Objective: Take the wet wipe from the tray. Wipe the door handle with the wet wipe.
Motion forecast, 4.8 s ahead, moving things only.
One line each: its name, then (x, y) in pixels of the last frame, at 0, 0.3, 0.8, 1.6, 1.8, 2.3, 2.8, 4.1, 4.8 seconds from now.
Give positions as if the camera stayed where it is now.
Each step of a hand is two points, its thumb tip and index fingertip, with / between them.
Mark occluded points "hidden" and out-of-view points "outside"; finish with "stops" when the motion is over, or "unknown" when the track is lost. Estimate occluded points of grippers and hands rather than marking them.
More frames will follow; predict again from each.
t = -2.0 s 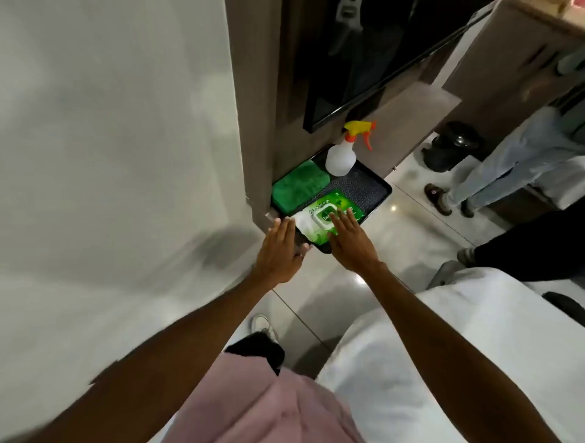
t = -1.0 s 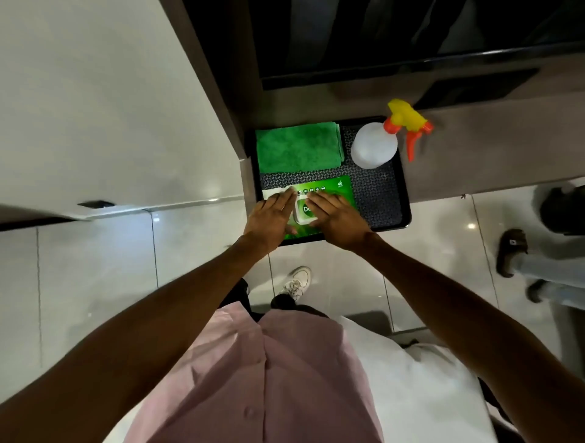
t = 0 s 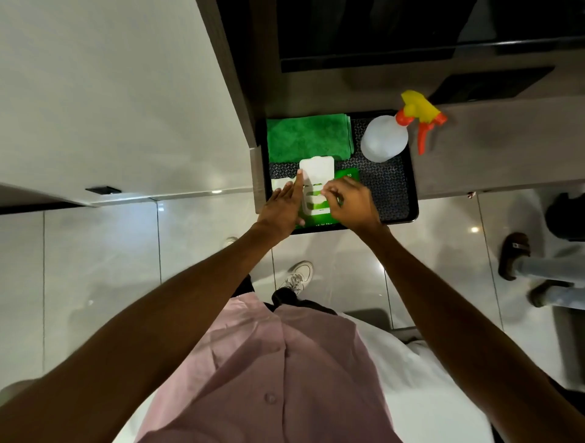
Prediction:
white wet wipe: hidden hidden (318, 199) (340, 181) (364, 184) (349, 190) (220, 162) outside outside
left hand: (300, 225)/(295, 173) (299, 225)/(299, 170) (299, 223)/(299, 169) (297, 225)/(303, 175) (298, 220)/(319, 194) (304, 211)/(315, 206) (217, 166)/(223, 170) outside outside
right hand: (329, 191)/(330, 190) (321, 206)/(319, 197) (324, 199)/(327, 199) (337, 183)/(338, 184) (364, 185)/(362, 182) (347, 192)/(346, 188) (221, 171)/(224, 167) outside outside

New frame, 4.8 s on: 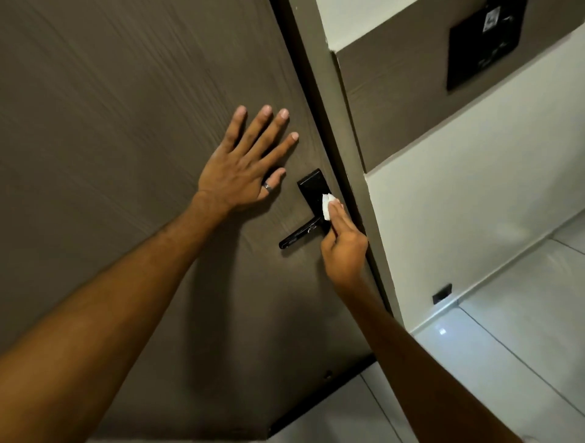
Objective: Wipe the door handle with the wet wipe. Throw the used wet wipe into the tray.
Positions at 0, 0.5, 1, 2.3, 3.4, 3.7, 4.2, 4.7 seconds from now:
white wet wipe: (329, 206) (303, 229) (293, 266) (279, 250) (254, 266) (337, 262) outside outside
left hand: (284, 167)/(293, 125) (285, 168)/(294, 124) (284, 168)/(294, 124) (286, 166)/(294, 123) (285, 168)/(293, 122) (311, 168)/(308, 131) outside outside
right hand: (329, 229)/(334, 206) (298, 255)/(303, 231) (302, 273)/(299, 260) (285, 275)/(280, 250) (271, 286)/(260, 262) (346, 265)/(337, 252) outside outside

